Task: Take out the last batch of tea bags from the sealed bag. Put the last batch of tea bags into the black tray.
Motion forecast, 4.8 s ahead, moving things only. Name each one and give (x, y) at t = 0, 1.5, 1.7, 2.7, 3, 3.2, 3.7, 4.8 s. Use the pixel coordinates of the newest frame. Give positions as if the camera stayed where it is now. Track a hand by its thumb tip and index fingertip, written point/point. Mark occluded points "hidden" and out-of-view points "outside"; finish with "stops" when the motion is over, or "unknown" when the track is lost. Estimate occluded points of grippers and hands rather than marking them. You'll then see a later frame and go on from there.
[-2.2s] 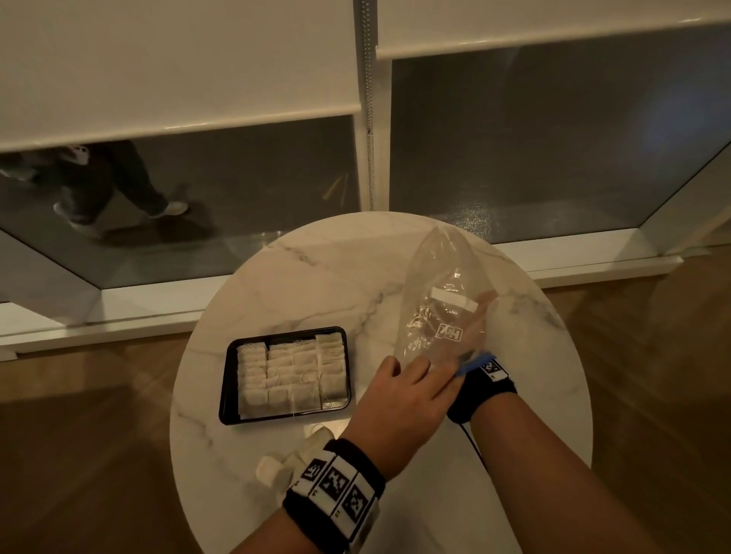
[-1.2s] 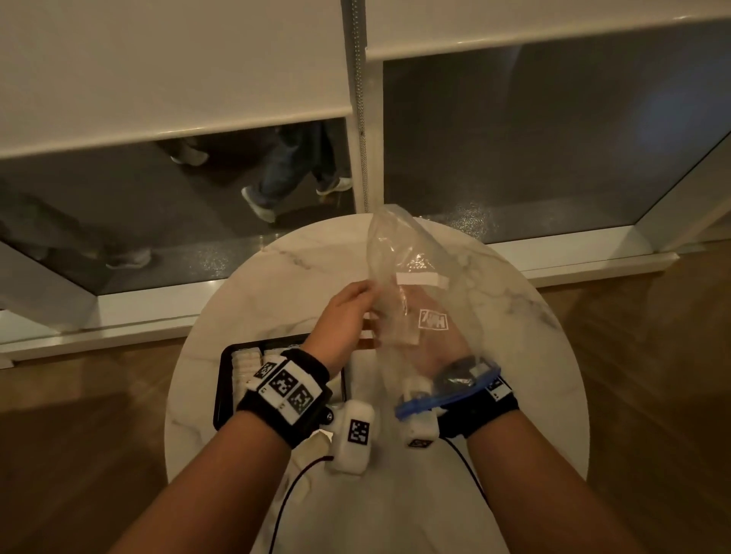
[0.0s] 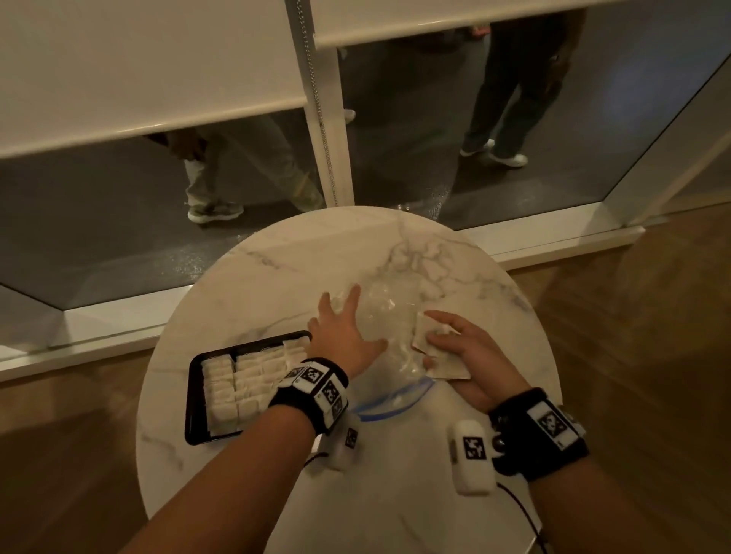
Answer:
clear zip bag with blue seal: (388, 340) (423, 358) stops
small stack of white tea bags: (441, 348) (376, 468) (354, 456) (345, 478) (338, 479) (334, 476) (341, 473) (280, 465)
white square tea bag: hidden (322, 440) (284, 453) (194, 422) (209, 420) (213, 419) hidden hidden
left hand: (388, 339)/(355, 286) (318, 445)/(321, 436) (266, 454)/(274, 447) (175, 420)/(183, 412) (192, 424)/(200, 418) (193, 426)/(196, 416) (199, 418)/(200, 407) (260, 459)/(270, 458)
right hand: (428, 336)/(423, 317) (343, 437)/(341, 431) (344, 444)/(336, 417) (325, 462)/(328, 442) (319, 461)/(322, 442) (314, 457)/(319, 440) (327, 453)/(329, 437) (283, 478)/(268, 402)

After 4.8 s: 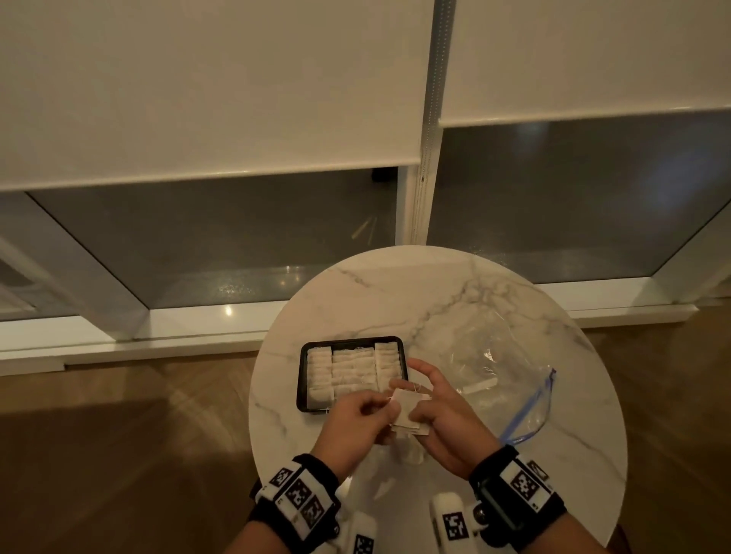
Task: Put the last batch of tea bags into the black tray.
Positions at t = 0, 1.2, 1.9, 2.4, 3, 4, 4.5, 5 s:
small stack of white tea bags: (410, 411) (379, 404) (361, 417) (380, 378) (380, 386) (371, 377) (371, 377) hidden
white square tea bag: hidden (328, 443) (341, 428) hidden hidden (327, 406) (343, 404) (373, 400)
left hand: (396, 403)/(401, 406) (330, 426)/(330, 423) (339, 394)/(348, 422) (325, 409)/(320, 411) (323, 405)/(321, 404) (329, 381)/(342, 382) (332, 382)/(337, 385) (342, 404)/(344, 406)
right hand: (412, 422)/(402, 364) (386, 414)/(383, 393) (380, 404)/(372, 408) (391, 371)/(388, 372) (393, 376)/(389, 376) (325, 413)/(328, 400) (351, 400)/(350, 400) (381, 397)/(378, 396)

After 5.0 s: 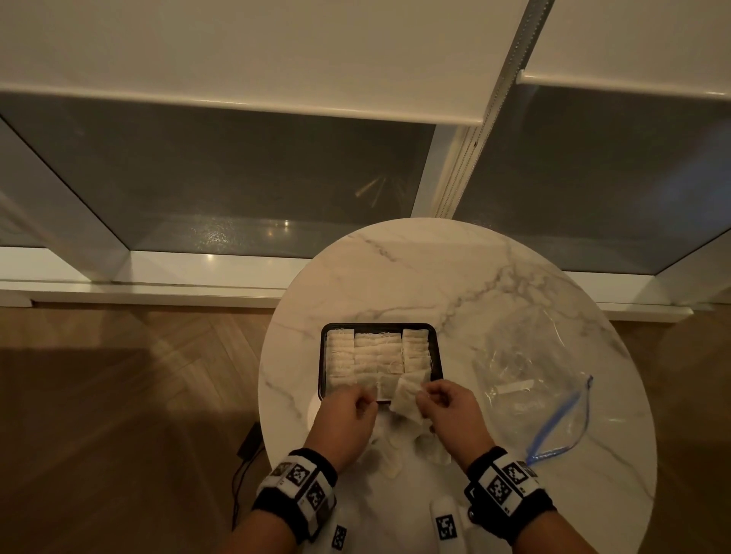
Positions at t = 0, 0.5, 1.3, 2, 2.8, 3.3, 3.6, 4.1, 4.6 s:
white square tea bag: (409, 399) (456, 382) (445, 368) (377, 386) (386, 386) (390, 387) hidden hidden hidden
left hand: (375, 401)/(377, 403) (412, 402)/(403, 387) (420, 401)/(411, 388) (359, 393)/(338, 373) (387, 415)/(379, 408) (381, 406)/(376, 403) (379, 404)/(375, 398) (378, 407)/(373, 396) (375, 413)/(375, 395)
right hand: (418, 396)/(416, 395) (471, 382)/(471, 379) (457, 368)/(456, 360) (383, 378)/(381, 374) (403, 389)/(391, 376) (403, 379)/(398, 378) (378, 390)/(389, 412) (377, 388)/(385, 409) (401, 386)/(399, 394)

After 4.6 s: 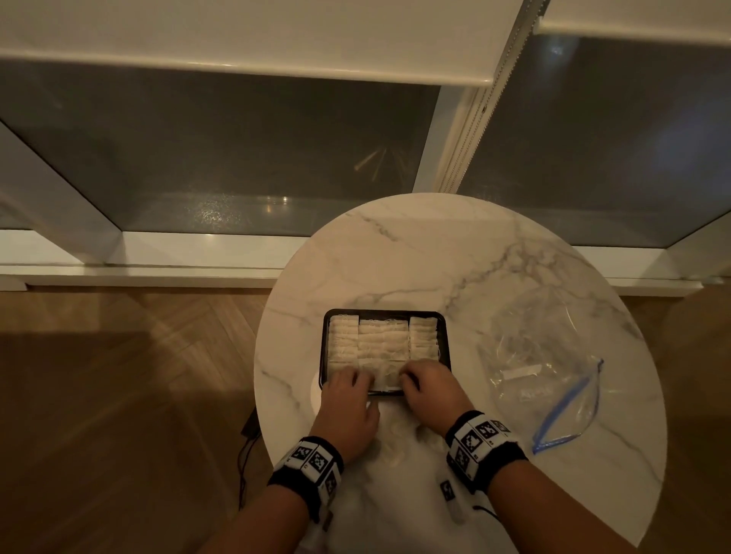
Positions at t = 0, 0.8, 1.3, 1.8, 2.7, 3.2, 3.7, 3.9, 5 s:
pale tea bag: hidden (368, 447) (364, 445) (373, 447) (450, 421) (404, 365) (343, 367) (342, 371) hidden
left hand: (376, 403)/(376, 384) (383, 458)/(358, 437) (387, 450)/(349, 429) (381, 455)/(374, 462) (437, 416)/(436, 412) (339, 393)/(333, 384) (341, 393)/(338, 391) (340, 393)/(337, 388) (343, 369)/(342, 357)
right hand: (403, 375)/(401, 382) (464, 447)/(475, 425) (458, 435)/(464, 421) (460, 431)/(459, 408) (449, 429)/(443, 427) (404, 366)/(404, 374) (354, 373)/(352, 370) (357, 369)/(344, 368) (438, 372)/(435, 359)

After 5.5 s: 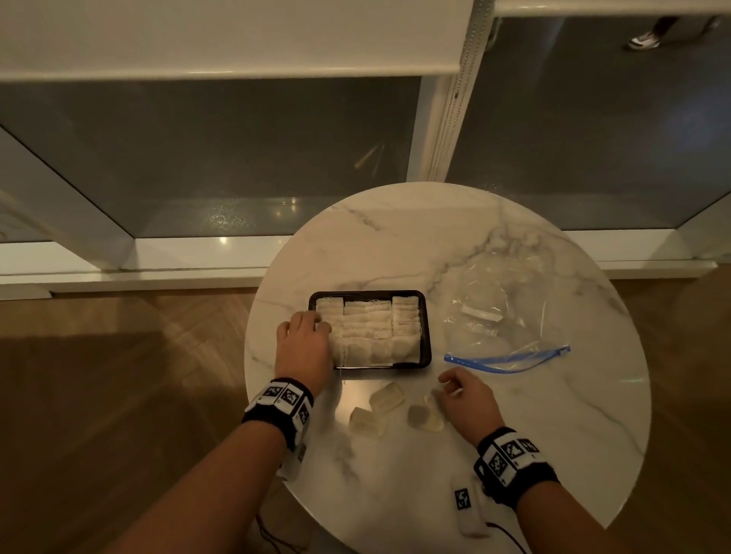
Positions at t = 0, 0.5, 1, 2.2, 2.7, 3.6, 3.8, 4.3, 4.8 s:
pale tea bag: (365, 423) (365, 423) (365, 423) (376, 431) (380, 418) (386, 397) (387, 395) (369, 376) (344, 355)
pale tea bag: (435, 404) (435, 404) (435, 404) (440, 407) (437, 400) (415, 390) (411, 386) hidden hidden
left hand: (325, 350)/(326, 335) (342, 379)/(339, 370) (365, 411)/(363, 406) (390, 434)/(362, 434) (381, 434)/(371, 425) (382, 383)/(387, 380) (383, 381)/(386, 380) (364, 368)/(365, 367) (341, 383)/(345, 362)
right hand: (439, 391)/(439, 382) (433, 400)/(445, 388) (442, 408)/(452, 402) (438, 412)/(450, 405) (437, 403)/(444, 401) (422, 373)/(406, 372) (405, 368)/(394, 376) (368, 369)/(368, 370) (347, 348)/(348, 347)

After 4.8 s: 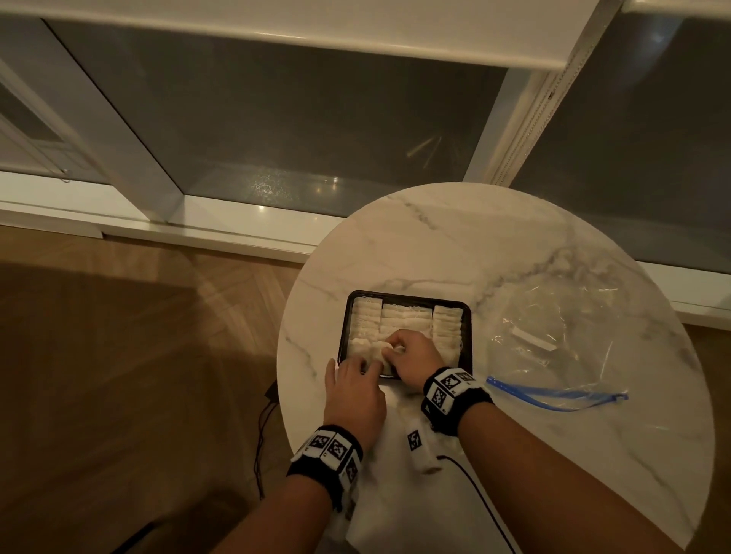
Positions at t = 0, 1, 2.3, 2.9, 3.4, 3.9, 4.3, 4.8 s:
pale tea bag: hidden (424, 376) (413, 420) (431, 422) (438, 402) (441, 372) (410, 359) (405, 362)
left hand: (374, 384)/(380, 362) (386, 390)/(391, 369) (405, 415)/(405, 412) (412, 402)/(417, 391) (429, 406)/(431, 404) (393, 377)/(394, 382) (397, 385)/(399, 381) (389, 392)/(401, 379)
right hand: (384, 347)/(384, 346) (409, 350)/(414, 346) (421, 416)/(422, 421) (438, 411)/(441, 414) (443, 407)/(438, 406) (445, 374)/(444, 375) (416, 361)/(421, 365) (406, 370)/(412, 365)

